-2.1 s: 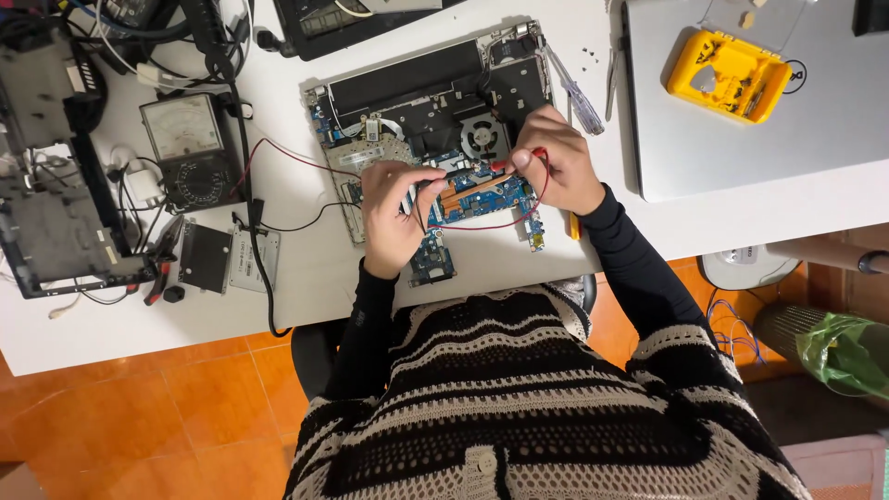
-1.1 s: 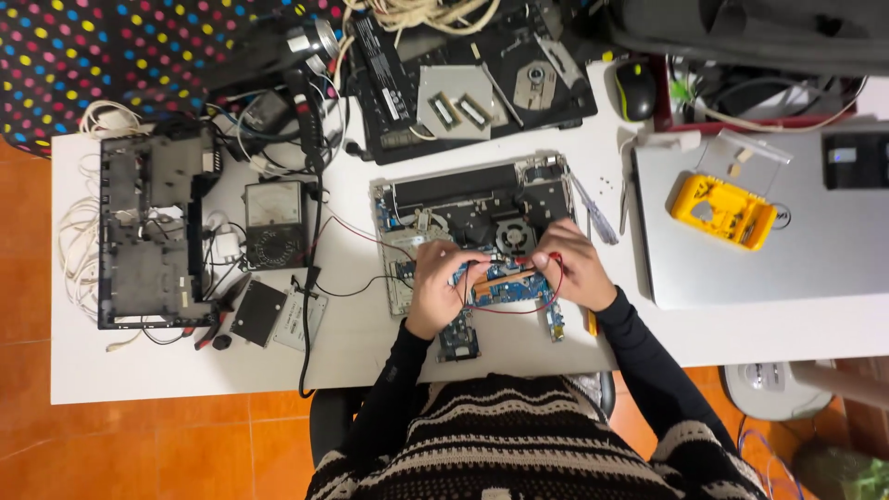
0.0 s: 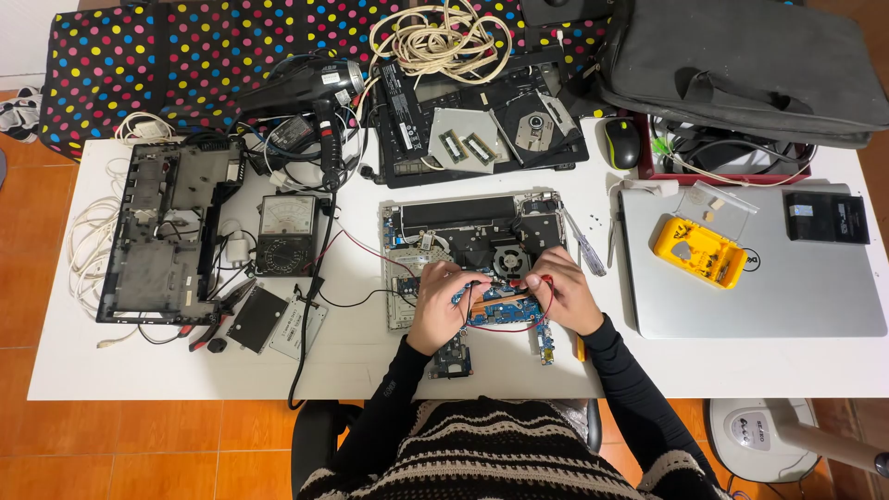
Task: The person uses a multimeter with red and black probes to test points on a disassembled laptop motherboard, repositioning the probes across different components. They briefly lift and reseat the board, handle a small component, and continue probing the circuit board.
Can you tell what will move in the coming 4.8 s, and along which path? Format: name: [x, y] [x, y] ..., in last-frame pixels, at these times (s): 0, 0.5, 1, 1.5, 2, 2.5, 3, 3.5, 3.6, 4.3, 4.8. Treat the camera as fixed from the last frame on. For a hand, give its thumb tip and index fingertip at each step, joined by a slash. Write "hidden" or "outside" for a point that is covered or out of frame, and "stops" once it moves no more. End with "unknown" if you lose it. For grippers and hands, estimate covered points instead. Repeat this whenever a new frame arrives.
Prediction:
red multimeter probe: [529, 282] [530, 278] [531, 280] [529, 281] [540, 262] [459, 156] [316, 149] [355, 174] [353, 180] [362, 200] [358, 189]
black multimeter probe: [479, 282] [480, 280] [482, 281] [481, 282] [454, 275] [265, 223] [204, 206] [253, 209] [263, 208] [274, 209] [273, 185]
left hand: [486, 287]/[485, 278] [488, 286]/[487, 276] [489, 285]/[488, 276] [489, 285]/[490, 277] [456, 282]/[452, 271] [253, 254]/[243, 252] [202, 237]/[189, 221] [257, 230]/[244, 210] [264, 227]/[252, 208] [265, 233]/[255, 203] [283, 243]/[273, 202]
right hand: [527, 277]/[530, 283] [527, 275]/[531, 280] [527, 275]/[531, 281] [527, 275]/[530, 281] [542, 259]/[537, 268] [437, 183]/[432, 175] [296, 168]/[264, 132] [359, 214]/[341, 177] [357, 218]/[340, 181] [376, 242]/[356, 196] [430, 216]/[395, 183]

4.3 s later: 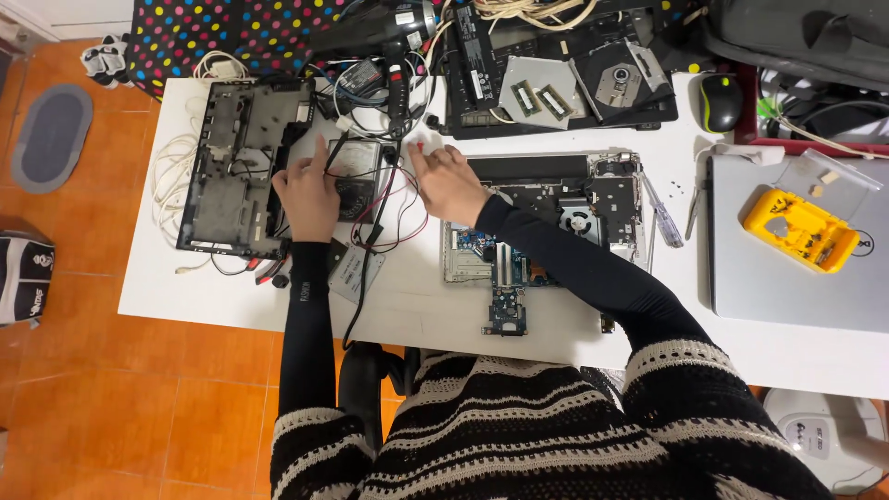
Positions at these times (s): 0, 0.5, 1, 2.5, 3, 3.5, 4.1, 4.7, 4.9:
red multimeter probe: [420, 149] [420, 124] stops
black multimeter probe: [336, 149] [342, 118] [354, 107] stops
blue laptop motherboard: [528, 264] [528, 264] [528, 264] [528, 264] [543, 234] [563, 220] [563, 218] [553, 209] [544, 209]
left hand: [327, 171]/[320, 140] [347, 177]/[342, 133] [403, 226]/[400, 212] [464, 207]/[461, 185] [463, 202]/[462, 183] [488, 180]/[488, 135] [506, 196]/[519, 146] [501, 188]/[507, 145] [494, 184]/[502, 144]
right hand: [430, 190]/[416, 141] [490, 164]/[459, 125] [653, 145]/[644, 112] [580, 217]/[579, 173] [547, 203]/[543, 168] [537, 167]/[531, 164] [533, 146]/[532, 116] [602, 91]/[592, 151] [784, 158]/[720, 254]

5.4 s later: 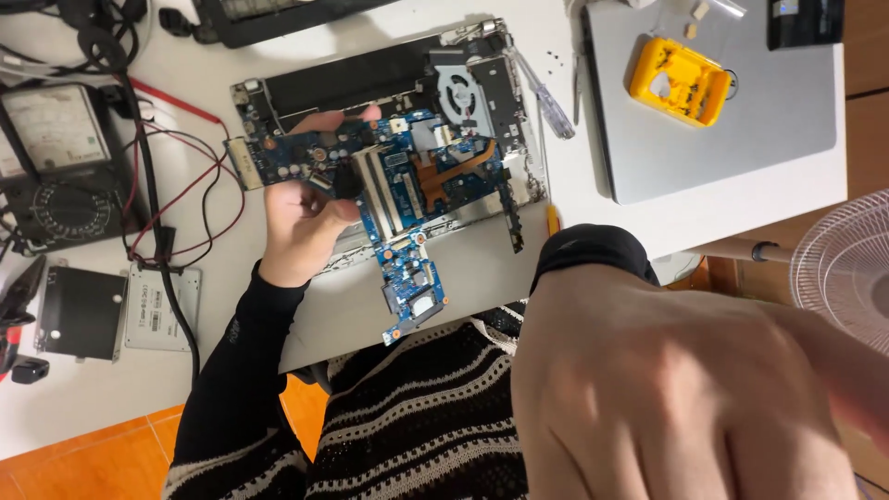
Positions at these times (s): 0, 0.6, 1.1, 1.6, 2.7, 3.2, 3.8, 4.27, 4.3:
blue laptop motherboard: [420, 181] [410, 205] [417, 214] [419, 222] [431, 214] stops
left hand: [349, 212]/[342, 118] [400, 221]/[362, 145] [407, 223]/[372, 157] [402, 223]/[340, 149] [395, 219]/[354, 167] stops
right hand: outside/[778, 485] [361, 173]/[357, 157] [376, 190]/[367, 167] [384, 186]/[378, 169] [403, 192]/[397, 180] [403, 193]/[398, 182] [389, 199]/[387, 179] [390, 197]/[398, 189] [389, 198]/[399, 191]

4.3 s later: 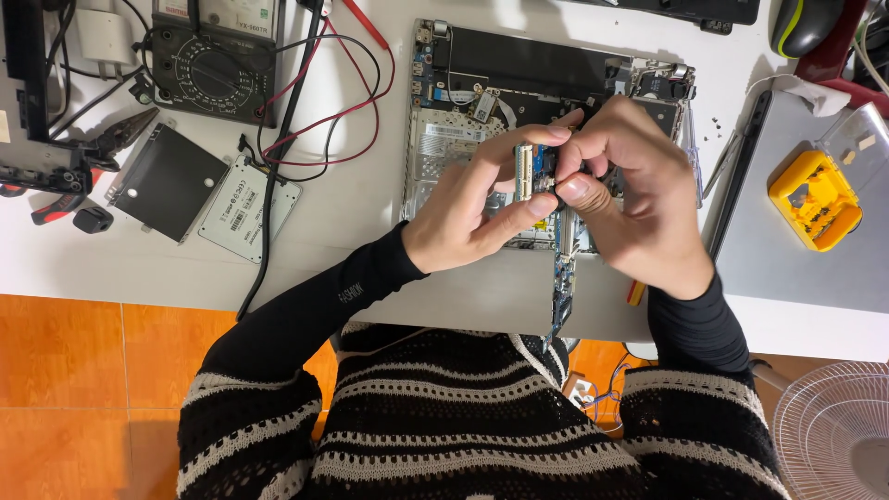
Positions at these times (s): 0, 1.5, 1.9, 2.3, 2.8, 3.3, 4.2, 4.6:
blue laptop motherboard: [564, 215] [550, 206] [553, 192] [556, 197] [565, 198] [562, 198] [556, 169] [570, 190]
left hand: [548, 206]/[544, 140] [509, 191]/[514, 135] [496, 171]/[509, 120] [495, 166]/[509, 114] [497, 182]/[509, 133] [501, 204]/[506, 148] [501, 208]/[504, 156] [488, 198]/[493, 138]
right hand: [552, 181]/[565, 179] [541, 167]/[559, 160] [546, 154]/[565, 151] [556, 148]/[577, 139] [569, 155]/[590, 149] [570, 175]/[596, 164] [516, 205]/[579, 151] [512, 215]/[590, 136]

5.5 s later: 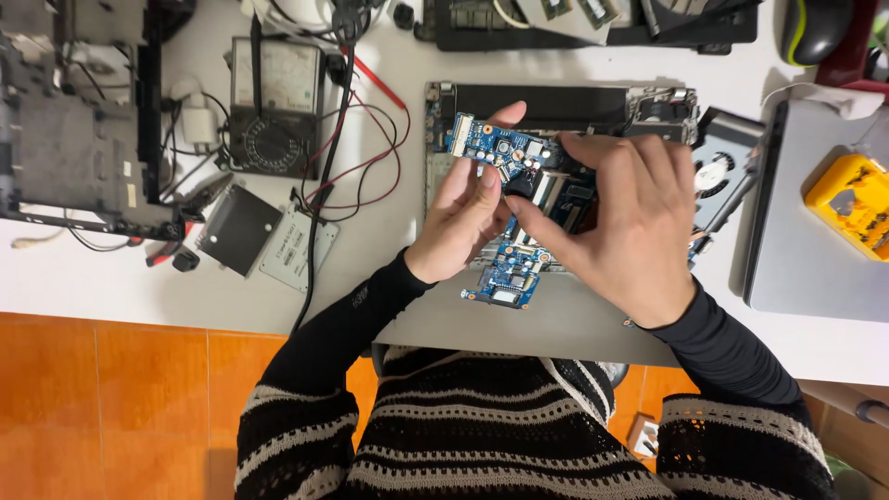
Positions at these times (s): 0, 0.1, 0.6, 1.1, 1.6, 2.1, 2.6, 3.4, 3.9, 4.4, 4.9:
blue laptop motherboard: [569, 206] [569, 194] [558, 207] [557, 212] [554, 210] [583, 191] [562, 203] [562, 223] [564, 226] [561, 226] [560, 237]
left hand: [493, 174]/[514, 126] [496, 170]/[517, 151] [501, 161]/[528, 127] [494, 162]/[523, 123] [490, 158]/[517, 119] [434, 124]/[429, 45] [354, 78]/[346, 13] [150, 69]/[128, 22] [215, 160]/[209, 136] [227, 165]/[218, 135] [159, 163]/[148, 127]
right hand: [520, 206]/[581, 150] [522, 195]/[587, 142] [530, 234]/[571, 140] [548, 258]/[565, 133] [558, 252]/[559, 123] [575, 244]/[578, 106] [558, 243]/[553, 132] [553, 269]/[550, 161] [549, 266]/[550, 169] [545, 264]/[547, 174] [537, 208]/[529, 158]

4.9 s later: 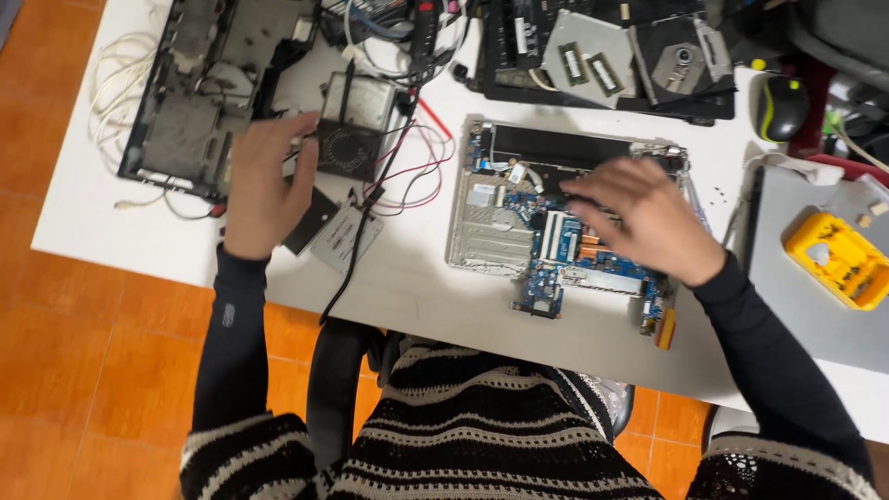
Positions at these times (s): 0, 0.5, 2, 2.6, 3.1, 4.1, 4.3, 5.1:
red multimeter probe: [433, 117] [444, 111] [457, 204] [504, 230] [661, 262] [650, 224] [654, 212] [616, 223]
black multimeter probe: [346, 93] [363, 85] [330, 133] [361, 94] [512, 153] [528, 196] [522, 183] [532, 192]
left hand: [311, 144]/[315, 119] [360, 111]/[353, 90] [341, 151]/[349, 131] [312, 120]/[342, 117] [508, 148]/[518, 150] [532, 197]/[535, 196] [525, 185]/[526, 185] [539, 202]/[535, 202]
right hand: [571, 224]/[566, 185] [447, 113]/[457, 100] [454, 189]/[438, 192] [526, 209]/[500, 198] [616, 264]/[619, 247] [645, 241]/[628, 231] [657, 233]/[650, 229] [611, 242]/[609, 239]

